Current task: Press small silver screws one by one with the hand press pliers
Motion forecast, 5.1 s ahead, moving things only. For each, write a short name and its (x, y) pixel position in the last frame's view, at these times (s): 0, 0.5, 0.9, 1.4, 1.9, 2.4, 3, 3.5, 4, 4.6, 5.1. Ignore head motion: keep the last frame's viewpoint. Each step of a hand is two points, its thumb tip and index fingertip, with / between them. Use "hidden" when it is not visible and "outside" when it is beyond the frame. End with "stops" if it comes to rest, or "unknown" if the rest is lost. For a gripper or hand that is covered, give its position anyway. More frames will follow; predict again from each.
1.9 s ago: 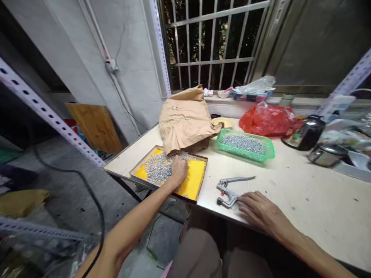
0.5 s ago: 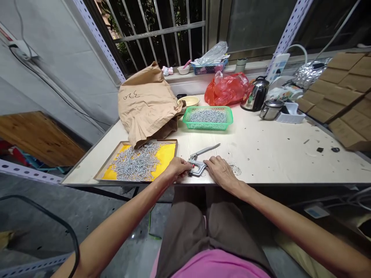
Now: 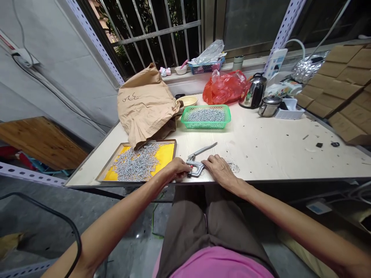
silver hand press pliers: (196, 164) (196, 167) (196, 167) (196, 167) (204, 163) (204, 161) (203, 162) (193, 166) (195, 166) (195, 169) (193, 169)
left hand: (195, 170)/(190, 173) (193, 175)/(190, 177) (193, 174)/(191, 178) (190, 172)/(189, 175) (205, 173)/(206, 158) (202, 166)/(201, 157) (204, 170)/(203, 159) (221, 184)/(216, 169) (192, 200)/(196, 196) (153, 155)/(153, 158) (153, 154)/(156, 157)
right hand: (207, 167)/(202, 164) (205, 174)/(199, 151) (204, 172)/(199, 154) (204, 171)/(201, 157) (207, 169)/(198, 150) (206, 166)/(208, 158) (206, 166)/(209, 160) (202, 154)/(200, 154) (184, 174)/(183, 177) (199, 107)/(198, 103) (202, 170)/(203, 170)

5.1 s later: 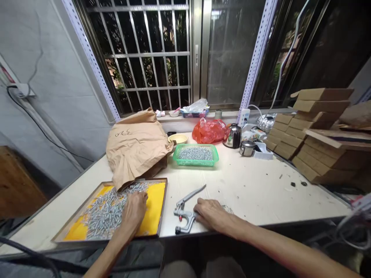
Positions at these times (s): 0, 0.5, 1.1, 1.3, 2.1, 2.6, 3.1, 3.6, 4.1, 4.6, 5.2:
silver hand press pliers: (188, 214) (197, 205) (195, 205) (194, 205) (195, 210) (194, 209) (194, 209) (195, 209) (196, 199) (197, 196) (201, 200)
left hand: (145, 196)/(148, 198) (196, 209)/(190, 214) (196, 213)/(191, 217) (195, 215)/(188, 221) (193, 220)/(190, 224) (194, 220)/(191, 224) (192, 220)/(190, 223) (190, 219)/(189, 222) (201, 203)/(202, 189) (202, 198)/(199, 184) (203, 205)/(200, 201)
right hand: (198, 215)/(200, 215) (207, 207)/(208, 208) (207, 205)/(207, 207) (207, 205)/(206, 207) (207, 215)/(195, 193) (205, 214)/(200, 198) (206, 216)/(202, 198) (208, 215)/(209, 201) (203, 209)/(204, 195) (204, 199)/(204, 188) (204, 206)/(205, 197)

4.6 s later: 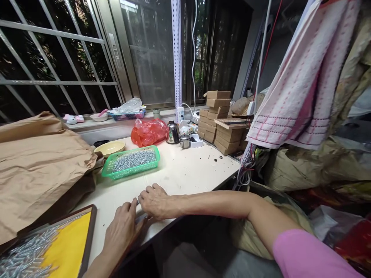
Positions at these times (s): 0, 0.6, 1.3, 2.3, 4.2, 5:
silver hand press pliers: (140, 214) (136, 227) (110, 251) (99, 269) hidden outside
left hand: (142, 214)/(138, 200) (144, 222)/(141, 219) (169, 237)/(164, 222) (171, 248)/(162, 226) outside unknown
right hand: (144, 214)/(143, 202) (146, 222)/(147, 211) (138, 218)/(135, 219) (108, 169)/(113, 159) unknown

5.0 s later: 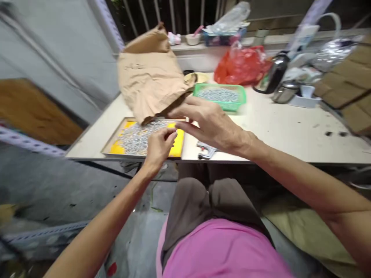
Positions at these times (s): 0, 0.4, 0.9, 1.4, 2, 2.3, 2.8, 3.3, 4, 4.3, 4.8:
silver hand press pliers: (206, 148) (211, 145) (210, 143) (210, 142) (211, 150) (207, 151) (209, 145) (209, 143) (211, 144) (220, 140) (221, 142)
right hand: (179, 129)/(173, 123) (226, 151)/(226, 150) (222, 142)/(221, 144) (223, 143)/(220, 145) (221, 149)/(217, 147) unknown

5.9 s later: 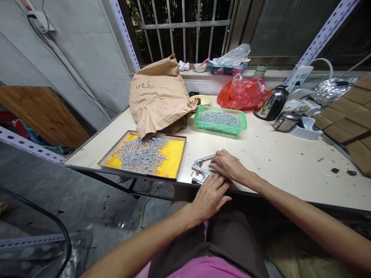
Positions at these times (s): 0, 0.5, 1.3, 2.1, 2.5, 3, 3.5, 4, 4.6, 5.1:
left hand: (230, 199)/(231, 186) (183, 169)/(184, 168) (181, 161)/(183, 164) (217, 110)/(218, 104) (166, 148)/(167, 150) (167, 160)/(165, 162) (165, 159)/(166, 161) (200, 172)/(198, 174) (199, 176)/(196, 178) (200, 176)/(198, 178)
right hand: (212, 165)/(214, 166) (212, 177)/(208, 173) (215, 177)/(210, 172) (213, 174)/(207, 170) (213, 178)/(209, 172) (213, 179)/(210, 173) (213, 177)/(209, 172) (214, 175)/(210, 173) (213, 171)/(211, 171) (213, 174)/(210, 158)

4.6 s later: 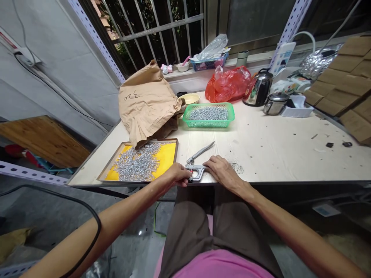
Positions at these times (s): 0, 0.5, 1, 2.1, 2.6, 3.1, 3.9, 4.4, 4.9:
silver hand press pliers: (197, 168) (197, 168) (196, 168) (205, 162) (206, 161) (207, 161) (192, 170) stops
left hand: (194, 175)/(191, 177) (194, 175)/(192, 177) (192, 174)/(191, 177) (204, 168)/(204, 157) (210, 164)/(206, 162) (208, 168)/(208, 160) (216, 190)/(218, 184) (155, 168)/(157, 170) (158, 166)/(159, 167)
right hand: (205, 168)/(204, 168) (207, 170)/(202, 156) (206, 172)/(201, 154) (208, 171)/(207, 156) (209, 165)/(211, 160) (209, 166)/(212, 158) (200, 170)/(202, 171) stops

